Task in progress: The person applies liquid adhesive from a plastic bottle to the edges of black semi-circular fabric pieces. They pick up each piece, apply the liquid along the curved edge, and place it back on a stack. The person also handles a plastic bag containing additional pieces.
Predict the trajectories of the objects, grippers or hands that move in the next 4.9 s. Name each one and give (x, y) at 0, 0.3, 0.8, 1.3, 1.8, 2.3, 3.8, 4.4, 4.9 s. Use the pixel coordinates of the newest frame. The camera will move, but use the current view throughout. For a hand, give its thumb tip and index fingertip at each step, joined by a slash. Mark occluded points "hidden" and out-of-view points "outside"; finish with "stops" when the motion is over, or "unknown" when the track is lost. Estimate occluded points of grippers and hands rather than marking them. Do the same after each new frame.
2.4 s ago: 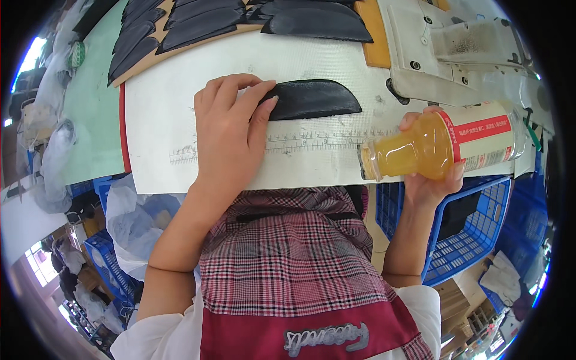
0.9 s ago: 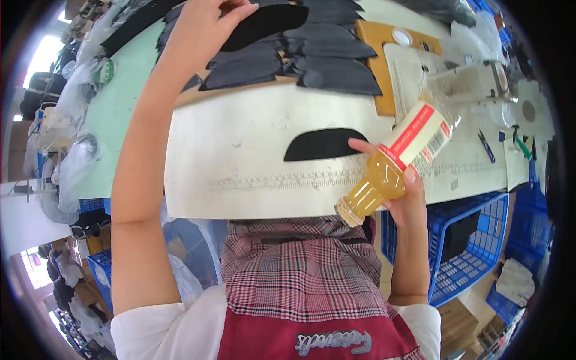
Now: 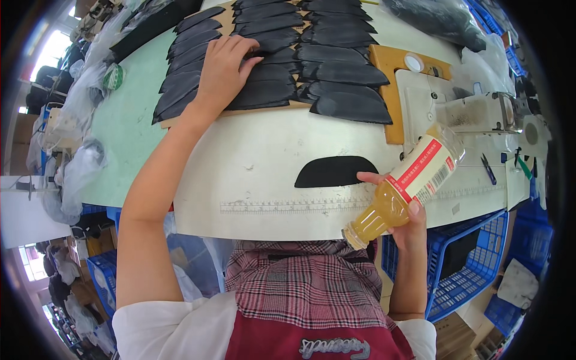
plastic bottle of yellow adhesive: (407, 185) (405, 185) (406, 187) (407, 188) (405, 187) (400, 182) (407, 144) (369, 128) (462, 160)
black semi-circular fabric piece: (270, 40) (260, 47) (261, 15) (273, 60) (272, 69) hidden hidden hidden hidden
left hand: (258, 59)/(255, 49) (257, 55)/(252, 38) (243, 14)/(235, 8) (262, 68)/(261, 57) (251, 72)/(253, 64) (219, 104)/(218, 93) (310, 180)/(301, 171) (309, 181)/(302, 170) (303, 182)/(301, 170)
right hand: (413, 203)/(380, 178) (409, 204)/(378, 175) (408, 203)/(378, 176) (411, 206)/(378, 178) (407, 205)/(379, 177) (395, 201)/(377, 187) (362, 183)/(381, 147) (325, 172)/(340, 138) (433, 170)/(449, 145)

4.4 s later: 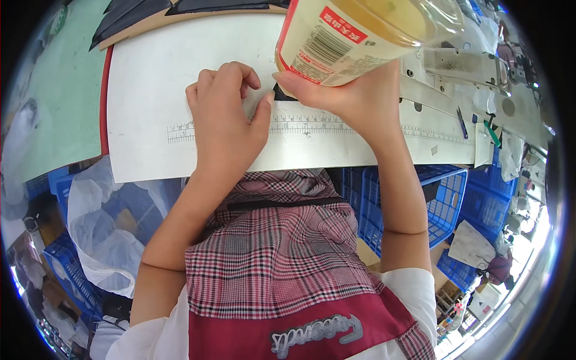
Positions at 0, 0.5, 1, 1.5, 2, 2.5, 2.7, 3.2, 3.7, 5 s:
plastic bottle of yellow adhesive: (356, 31) (456, 96) (453, 129) (446, 139) (432, 125) (411, 115) (415, 117) (417, 121) (414, 122) (422, 132)
black semi-circular fabric piece: (284, 93) (284, 93) (333, 89) (327, 87) (316, 91) (297, 89) (289, 117) (291, 115) (278, 101) outside
left hand: (264, 101)/(255, 85) (256, 101)/(254, 84) (322, 85)/(329, 71) (316, 79)/(319, 65) (319, 82)/(301, 68) (272, 71)/(255, 67) (253, 79)/(245, 78) (226, 113)/(222, 105) (207, 99)/(204, 95) outside
right hand: (291, 80)/(313, 41) (423, 99)/(439, 79) (483, 147)/(448, 97) (471, 155)/(437, 109) (456, 138)/(415, 95) (429, 134)/(375, 93) (431, 138)/(379, 97) (436, 142)/(382, 100) (435, 146)/(385, 98) (438, 162)/(399, 109)

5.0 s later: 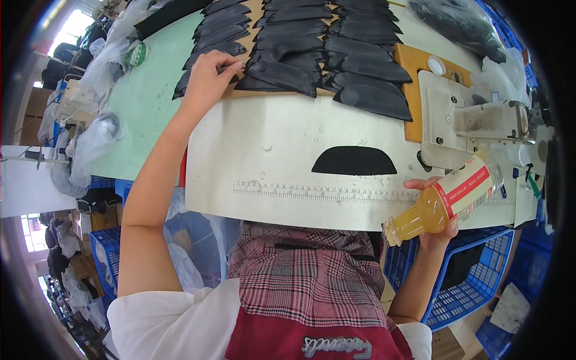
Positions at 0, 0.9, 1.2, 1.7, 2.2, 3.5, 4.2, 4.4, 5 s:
plastic bottle of yellow adhesive: (447, 198) (380, 126) (384, 136) (387, 130) (472, 151) (421, 122) (407, 122) (449, 132) (452, 174)
left hand: (239, 67)/(237, 65) (317, 165)/(311, 154) (319, 166)/(313, 154) (318, 167)/(312, 153) (317, 166)/(308, 153) (313, 167)/(308, 155) unknown
right hand: (456, 224)/(432, 177) (326, 171)/(343, 137) (327, 177)/(344, 140) (339, 170)/(357, 144) (449, 152)/(459, 134) (380, 154)/(396, 127) (365, 155)/(382, 119) (405, 159)/(422, 130) (481, 179)/(444, 150)

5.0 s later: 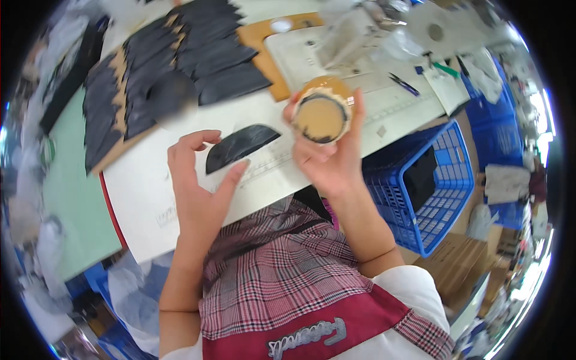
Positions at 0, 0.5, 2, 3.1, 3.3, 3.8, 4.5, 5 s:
plastic bottle of yellow adhesive: (324, 106) (393, 97) (410, 83) stops
black semi-circular fabric piece: (241, 146) (241, 146) (241, 146) (226, 151) (229, 147) (162, 101) (78, 95) (98, 29)
white bottle cap: (281, 25) (281, 25) (281, 25) (268, 39) (465, 70) (442, 56) (449, 59) (449, 59)
left hand: (240, 165)/(217, 138) (394, 116)/(389, 79) (192, 181)/(190, 179) (190, 177)/(190, 172) (192, 151)/(194, 145) (141, 121)/(146, 111) (78, 99)/(85, 88) (83, 35)/(91, 29)
right hand: (362, 91)/(300, 91) (405, 104)/(375, 89) (326, 108)/(336, 91) (263, 48)/(271, 23) (456, 78)/(470, 71) (446, 66)/(453, 57) (267, 116)/(265, 102) (237, 106)/(235, 100)

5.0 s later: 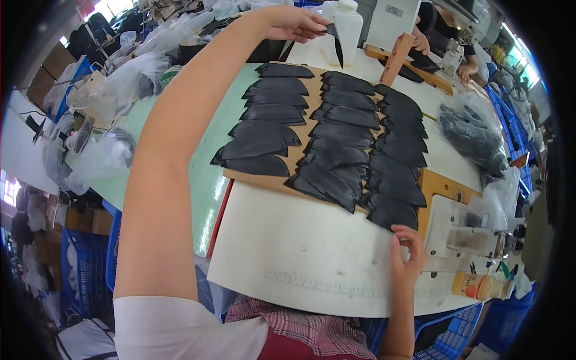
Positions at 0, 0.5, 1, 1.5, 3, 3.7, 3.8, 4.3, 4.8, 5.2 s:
black semi-circular fabric piece: (336, 42) (285, 70) (283, 70) (281, 70) (290, 71) stops
left hand: (320, 29)/(325, 30) (254, 74)/(256, 73) (251, 72)/(250, 75) (249, 76)/(248, 76) (247, 60)/(266, 68) (376, 257)/(408, 250) (391, 286)/(417, 271) (417, 345)/(431, 311) (415, 332)/(425, 314) (414, 345)/(423, 317)
right hand: (396, 238)/(399, 234) (400, 241)/(402, 239) (400, 241)/(402, 239) (376, 172)/(376, 164) (309, 70)/(310, 73) (411, 252)/(401, 253) (434, 273)/(411, 276) (443, 325)/(426, 320) (431, 331)/(428, 323) (448, 317)/(423, 323)

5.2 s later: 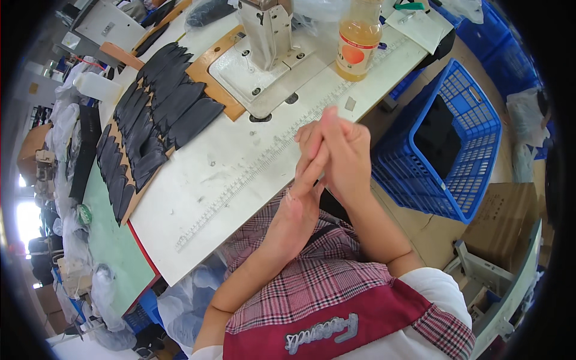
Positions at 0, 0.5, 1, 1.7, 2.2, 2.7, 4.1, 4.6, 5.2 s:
left hand: (281, 194)/(320, 143) (248, 178)/(312, 138) (249, 170)/(306, 135) unknown
right hand: (334, 108)/(314, 150) (345, 129)/(328, 139) (326, 145)/(325, 149) (332, 137)/(313, 149) (315, 149)/(293, 140) (335, 122)/(314, 159) (305, 157)/(294, 181) (312, 164)/(308, 173) (344, 139)/(338, 158)

